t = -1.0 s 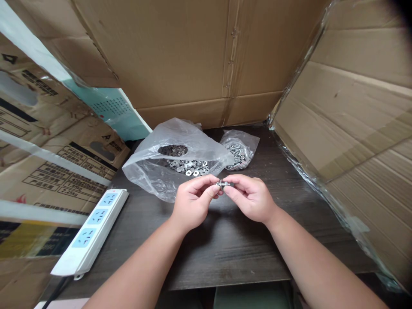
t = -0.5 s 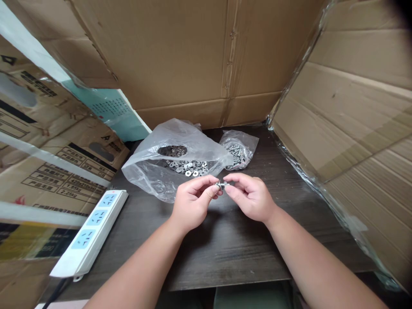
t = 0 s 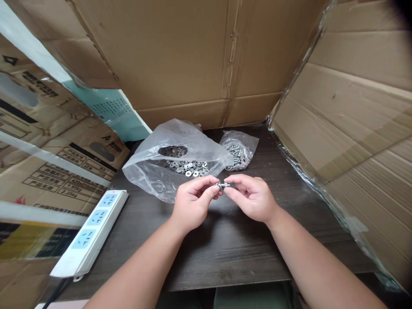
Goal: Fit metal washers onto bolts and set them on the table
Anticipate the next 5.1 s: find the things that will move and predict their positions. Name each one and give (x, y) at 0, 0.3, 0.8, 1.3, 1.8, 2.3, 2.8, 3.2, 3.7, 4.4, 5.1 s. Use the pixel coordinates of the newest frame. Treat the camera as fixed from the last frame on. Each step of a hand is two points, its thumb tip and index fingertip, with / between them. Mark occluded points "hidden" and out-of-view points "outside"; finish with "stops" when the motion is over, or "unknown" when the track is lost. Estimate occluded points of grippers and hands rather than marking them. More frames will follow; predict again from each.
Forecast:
right hand: (228, 192)/(225, 184) (228, 193)/(224, 189) (230, 185)/(225, 184) (228, 193)/(221, 187) (228, 192)/(223, 192) (228, 194)/(225, 183) (229, 193)/(222, 189) (228, 188)/(226, 192) (229, 186)/(225, 184) (226, 190)/(225, 193) (229, 192)/(223, 184)

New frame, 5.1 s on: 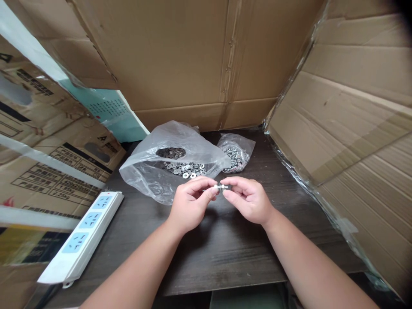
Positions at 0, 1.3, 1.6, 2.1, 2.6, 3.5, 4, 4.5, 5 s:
right hand: (226, 195)/(220, 186) (225, 195)/(219, 189) (225, 193)/(221, 195) (227, 188)/(223, 191) (224, 194)/(220, 193) (226, 194)/(222, 182) (225, 195)/(222, 194) (228, 191)/(222, 189) (224, 197)/(220, 193)

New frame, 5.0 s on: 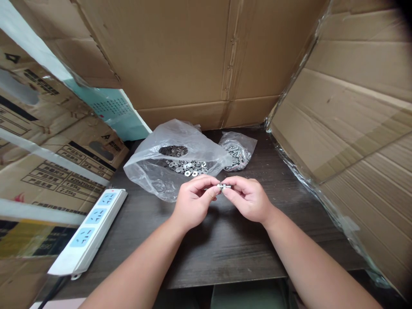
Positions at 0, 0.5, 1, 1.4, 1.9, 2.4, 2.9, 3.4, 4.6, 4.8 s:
right hand: (225, 194)/(221, 190) (226, 191)/(225, 195) (226, 195)/(223, 183) (226, 193)/(222, 191) (225, 186)/(234, 197) (225, 192)/(222, 190) (224, 186)/(234, 198) (224, 191)/(221, 187) (225, 193)/(221, 185) (224, 191)/(220, 188)

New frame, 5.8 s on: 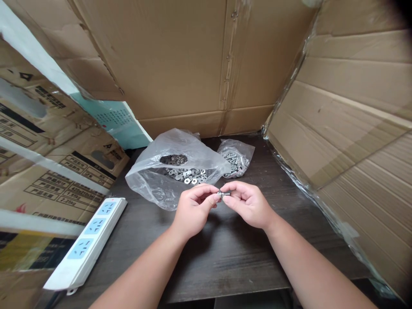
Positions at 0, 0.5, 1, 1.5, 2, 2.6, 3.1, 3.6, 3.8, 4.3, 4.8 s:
right hand: (225, 199)/(221, 194) (223, 194)/(220, 197) (226, 192)/(223, 192) (223, 195)/(221, 195) (225, 188)/(226, 201) (223, 197)/(222, 196) (223, 195)/(221, 201) (223, 191)/(229, 206) (224, 188)/(226, 201) (222, 198)/(220, 197) (224, 191)/(224, 201)

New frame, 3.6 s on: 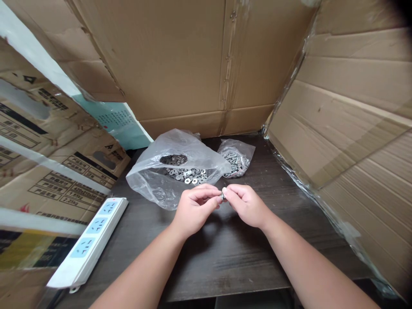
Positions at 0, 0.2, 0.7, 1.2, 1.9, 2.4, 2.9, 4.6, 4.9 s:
metal bolt with washer and nut: (223, 195) (222, 194) (223, 194) (222, 195) (221, 194) (221, 192) (221, 194) (198, 243) (157, 221)
left hand: (224, 200)/(224, 197) (221, 198)/(221, 195) (221, 198)/(221, 195) (222, 198)/(222, 197) (222, 198)/(223, 196) (221, 196)/(220, 194) (222, 197)/(223, 197) (192, 243)/(196, 241) (154, 219)/(156, 217)
right hand: (223, 190)/(228, 205) (224, 188)/(226, 201) (222, 197)/(220, 197) (223, 190)/(224, 200) (223, 193)/(223, 199) (224, 191)/(223, 193) (223, 195)/(221, 198) unknown

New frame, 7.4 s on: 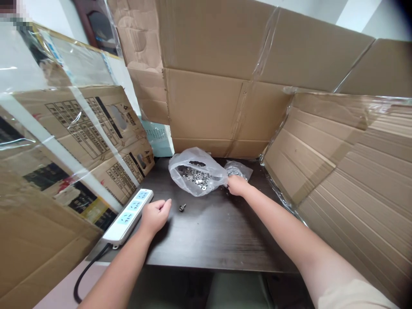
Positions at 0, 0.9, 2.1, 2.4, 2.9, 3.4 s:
left hand: (170, 201)/(158, 214) (214, 221)/(216, 221) (207, 224)/(205, 231) (204, 219)/(202, 228) (203, 219)/(203, 225) (203, 218)/(203, 223)
right hand: (230, 188)/(228, 185) (213, 216)/(211, 217) (201, 191)/(200, 188) (202, 183)/(203, 186) (210, 182)/(212, 185) (209, 193)/(208, 192)

